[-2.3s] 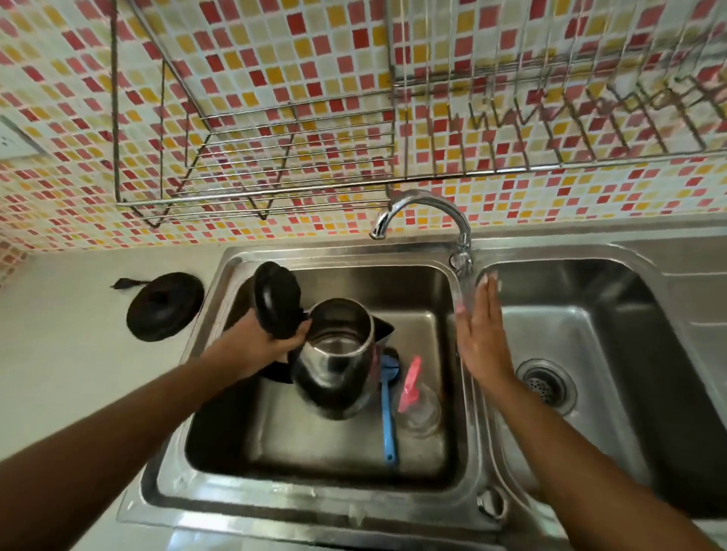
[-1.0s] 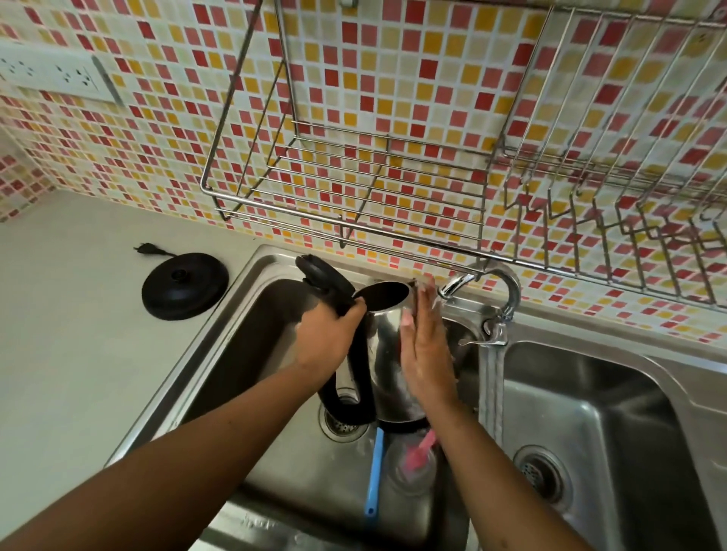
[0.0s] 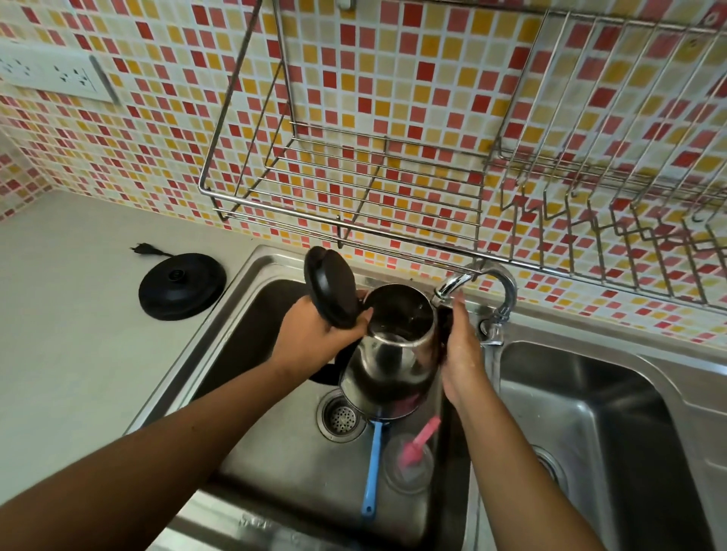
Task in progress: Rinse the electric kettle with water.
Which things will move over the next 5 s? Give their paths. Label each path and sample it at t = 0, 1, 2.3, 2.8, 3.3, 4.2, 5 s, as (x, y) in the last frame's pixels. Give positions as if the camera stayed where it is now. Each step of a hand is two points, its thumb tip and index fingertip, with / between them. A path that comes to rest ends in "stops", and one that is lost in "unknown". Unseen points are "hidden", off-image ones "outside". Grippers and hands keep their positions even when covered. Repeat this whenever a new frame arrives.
stainless steel electric kettle: (390, 358) (411, 359) (395, 368) (382, 378) (335, 375) (309, 401) (263, 429)
left hand: (373, 318)/(368, 303) (408, 334)/(402, 308) (382, 331)/(377, 294) (368, 333)/(364, 310) (318, 367)/(317, 318) (283, 396)/(276, 349) (363, 380)/(333, 344)
right hand: (453, 295)/(430, 304) (478, 338)/(459, 324) (457, 352)/(454, 337) (498, 344)/(498, 339) (395, 333)/(408, 333) (387, 358)/(397, 343) (337, 419)/(294, 405)

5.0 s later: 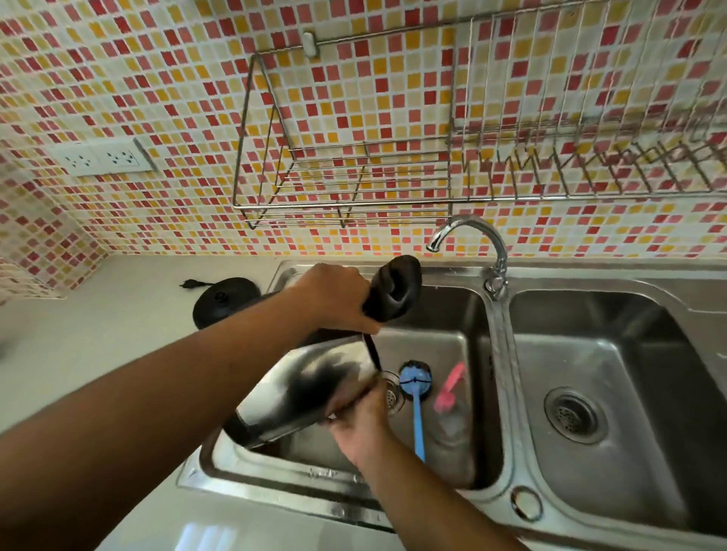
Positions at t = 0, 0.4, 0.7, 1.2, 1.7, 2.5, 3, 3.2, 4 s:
stainless steel electric kettle: (312, 381) (318, 365) (308, 332) (314, 320) (335, 362) (334, 378) (298, 383) (285, 390) (305, 385)
left hand: (382, 323)/(353, 303) (383, 343)/(362, 318) (386, 342)/(370, 318) (391, 338)/(373, 313) (369, 309)/(339, 307) (339, 371)/(340, 318) (297, 405)/(307, 342) (286, 409)/(299, 348) (342, 379)/(356, 354)
right hand: (371, 370)/(335, 366) (329, 389)/(294, 376) (306, 390)/(288, 371) (307, 382)/(290, 368) (398, 348)/(366, 355) (408, 334)/(399, 340) (367, 359)/(363, 374) (360, 373)/(352, 386) (413, 376)/(411, 366)

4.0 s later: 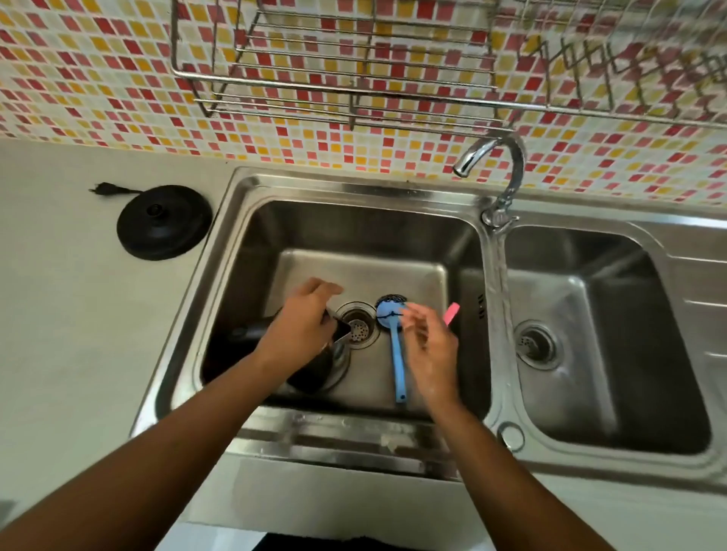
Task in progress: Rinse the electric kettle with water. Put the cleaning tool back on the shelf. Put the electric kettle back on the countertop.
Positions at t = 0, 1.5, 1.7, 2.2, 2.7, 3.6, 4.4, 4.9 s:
stainless steel electric kettle: (316, 358) (307, 351) (307, 351) (307, 351) (307, 351) (307, 351) (307, 351) (300, 350)
blue scrub brush: (395, 341) (374, 307) (346, 274) outside (314, 17) (314, 41) (319, 45) (319, 45)
clear spray bottle with pink trigger: (448, 322) (469, 269) (500, 213) outside outside outside outside outside
left hand: (329, 322)/(344, 293) (362, 340)/(360, 353) (320, 339)/(324, 344) outside/(307, 54) (301, 13)/(291, 40) (290, 10)/(281, 67) (230, 240)/(227, 220) (269, 320)/(265, 323)
right hand: (411, 319)/(409, 308) (487, 251)/(475, 236) (547, 141)/(508, 119) outside outside outside (349, 265)/(351, 241) (324, 315)/(327, 326)

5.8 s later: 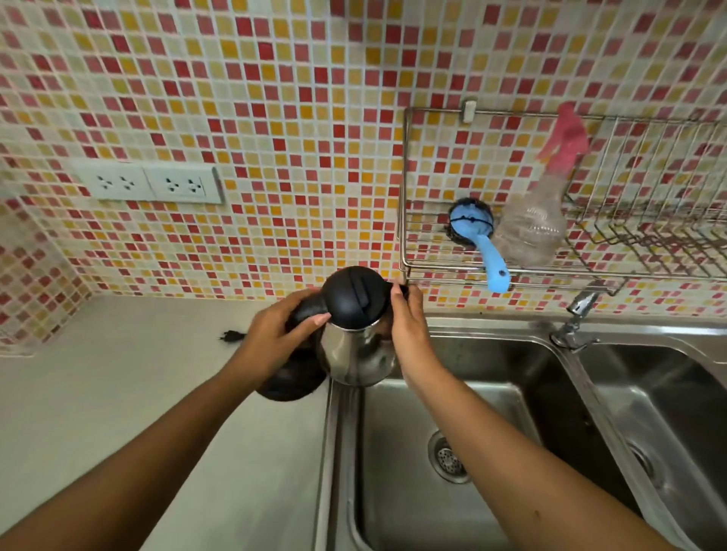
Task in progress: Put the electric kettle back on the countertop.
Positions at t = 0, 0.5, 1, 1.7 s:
stainless steel electric kettle: (356, 327) (276, 313) stops
left hand: (321, 314)/(320, 288) (245, 286)/(252, 267) (236, 284)/(248, 271) (242, 283)/(253, 267)
right hand: (390, 286)/(391, 277) (317, 273)/(319, 272) (308, 274)/(312, 268) (313, 280)/(317, 273)

